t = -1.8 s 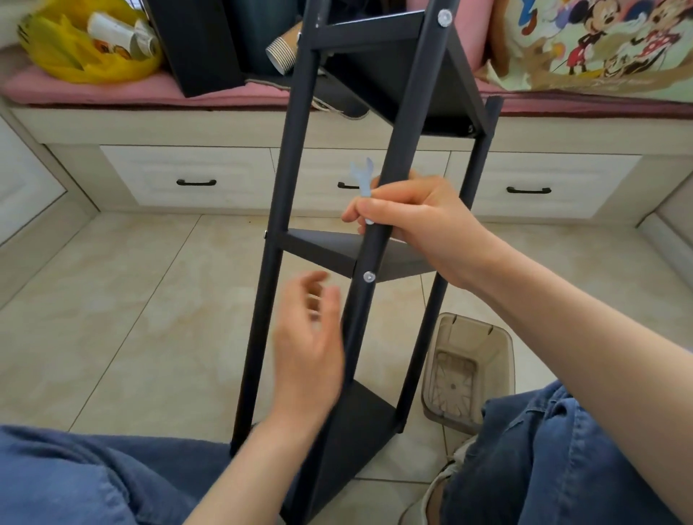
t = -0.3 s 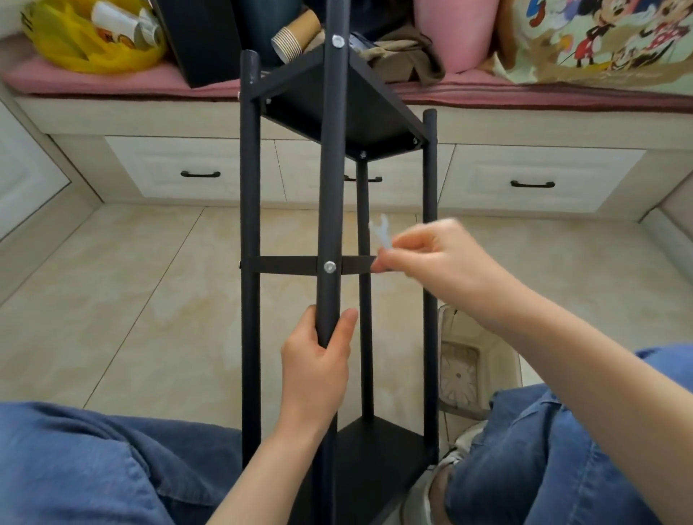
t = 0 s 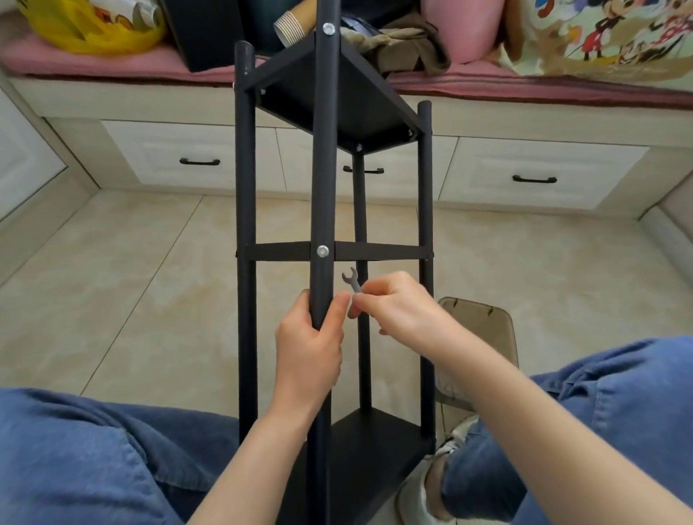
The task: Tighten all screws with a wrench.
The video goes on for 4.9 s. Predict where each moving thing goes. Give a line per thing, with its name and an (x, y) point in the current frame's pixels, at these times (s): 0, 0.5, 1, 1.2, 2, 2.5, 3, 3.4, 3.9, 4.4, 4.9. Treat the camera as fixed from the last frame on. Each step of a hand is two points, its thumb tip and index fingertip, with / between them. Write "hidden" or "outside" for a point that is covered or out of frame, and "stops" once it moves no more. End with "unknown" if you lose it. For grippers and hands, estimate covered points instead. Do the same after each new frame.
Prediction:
black three-tier metal shelf: (336, 252) (332, 251) (330, 254) (333, 255) (337, 265) (341, 263) (350, 256) (352, 256) (358, 260) stops
small silver wrench: (354, 286) (337, 271) (321, 266) (323, 264) (317, 271) (320, 269) (318, 258) (314, 256) (323, 264) (321, 268) (315, 265)
left hand: (345, 291)/(352, 306) (324, 271)/(333, 292) (319, 270)/(321, 288) (323, 270)/(325, 289) (307, 268)/(314, 305) (307, 268)/(311, 305) (307, 258)/(313, 290) (305, 260)/(306, 295) (303, 264)/(305, 301) (297, 266)/(304, 302) (297, 266)/(303, 303)
right hand: (350, 292)/(344, 315) (339, 280)/(325, 297) (320, 279)/(312, 299) (324, 277)/(317, 297) (312, 279)/(311, 302) (314, 272)/(313, 297) (312, 263)/(306, 280) (310, 260)/(305, 274) (322, 271)/(319, 288) (316, 276)/(310, 292) (310, 269)/(306, 290)

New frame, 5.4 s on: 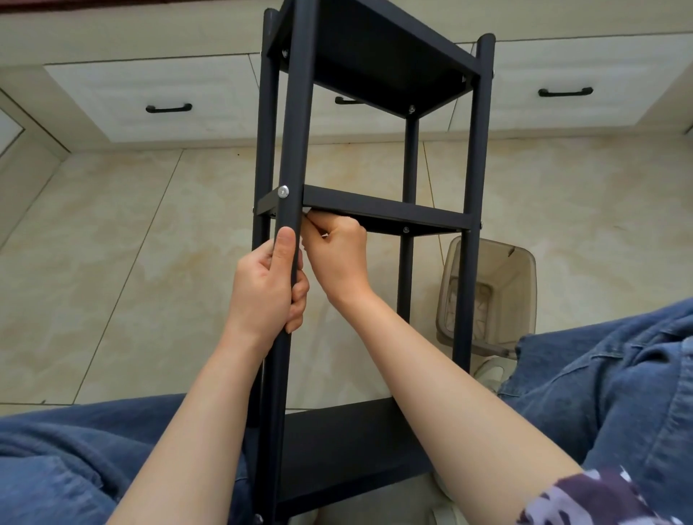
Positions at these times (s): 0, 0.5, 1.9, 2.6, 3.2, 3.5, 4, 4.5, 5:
black three-tier metal shelf: (365, 210) (369, 212) (370, 210) (365, 211) (367, 211) (370, 211) (364, 215) (369, 220) (379, 218)
small silver wrench: (309, 214) (322, 221) (315, 214) (315, 219) (307, 214) (310, 213) (347, 265) (446, 220) (487, 156)
left hand: (285, 224)/(299, 267) (289, 224)/(303, 269) (291, 224)/(304, 269) (286, 226)/(300, 271) (288, 227)/(301, 270) (292, 226)/(304, 268) (297, 227)/(295, 275) (320, 263)/(305, 285) (332, 271)/(308, 290)
right hand: (302, 218)/(296, 240) (317, 233)/(317, 254) (310, 215)/(304, 237) (312, 226)/(311, 249) (304, 220)/(303, 248) (308, 219)/(305, 243) (352, 283)/(353, 281) (457, 219)/(458, 231) (480, 174)/(472, 177)

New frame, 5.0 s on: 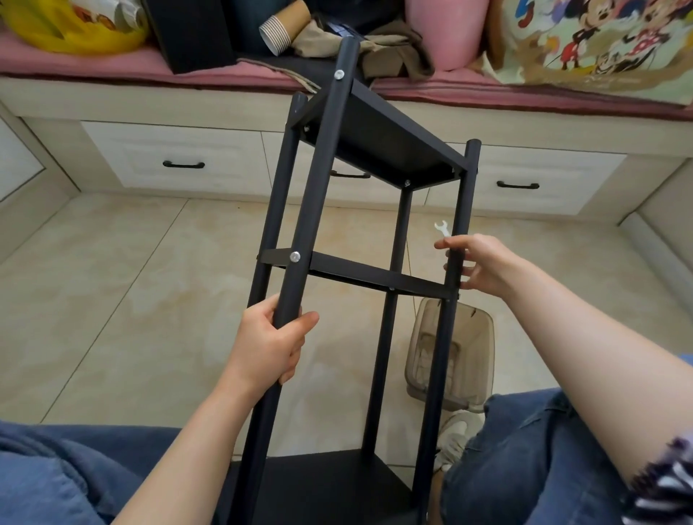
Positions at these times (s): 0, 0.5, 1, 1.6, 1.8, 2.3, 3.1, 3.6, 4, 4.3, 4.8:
black three-tier metal shelf: (355, 274) (347, 229) (335, 231) (325, 232) (320, 233) (322, 243) (325, 247) (323, 246) (323, 241) (324, 214) (318, 162)
small silver wrench: (444, 233) (454, 184) (434, 179) (417, 181) (416, 182) (453, 256) (432, 334) hidden hidden hidden hidden
left hand: (313, 313)/(292, 328) (277, 258)/(259, 275) (258, 287)/(251, 287) (250, 229)/(230, 198) (240, 170)/(222, 170) (226, 169)/(218, 190) (226, 176)/(215, 195) (221, 166)/(218, 189) (202, 106)/(208, 115) (215, 81)/(219, 90) (248, 78)/(247, 89)
right hand: (438, 246)/(433, 248) (443, 195)/(434, 195) (425, 194)/(417, 189) (408, 196)/(401, 190) (413, 200)/(404, 199) (448, 269)/(439, 271) (442, 342)/(439, 339) (459, 153)/(434, 169) (432, 147)/(438, 129) (419, 122)/(423, 111) (386, 106)/(389, 104)

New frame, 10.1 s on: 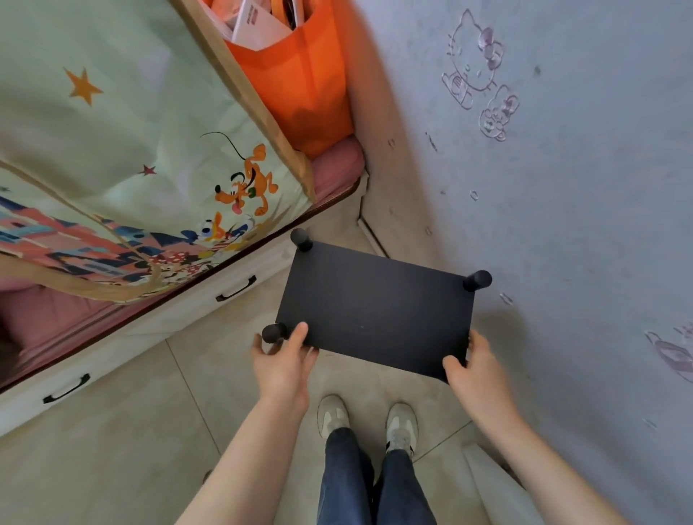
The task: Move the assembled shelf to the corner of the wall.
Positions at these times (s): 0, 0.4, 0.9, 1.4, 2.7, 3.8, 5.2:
black three-tier metal shelf: (379, 312) (372, 312) (373, 307) (384, 262) (387, 234) (392, 235) (387, 225)
left hand: (304, 327)/(263, 329) (374, 352)/(362, 344) (375, 349)/(349, 331) (367, 288)/(352, 263) (370, 140)/(346, 118) (371, 167)/(359, 139) (367, 228)/(339, 210)
right hand: (449, 359)/(454, 329) (392, 285)/(392, 253) (373, 285)/(378, 249) (398, 249)/(416, 215) (458, 259)/(464, 286) (467, 247)/(454, 259) (465, 252)/(453, 254)

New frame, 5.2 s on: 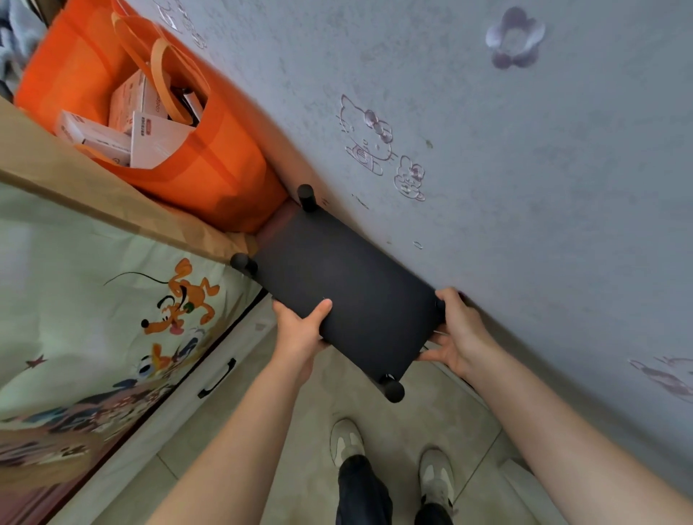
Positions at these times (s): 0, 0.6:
left hand: (325, 299)/(292, 286) (322, 299)/(307, 297)

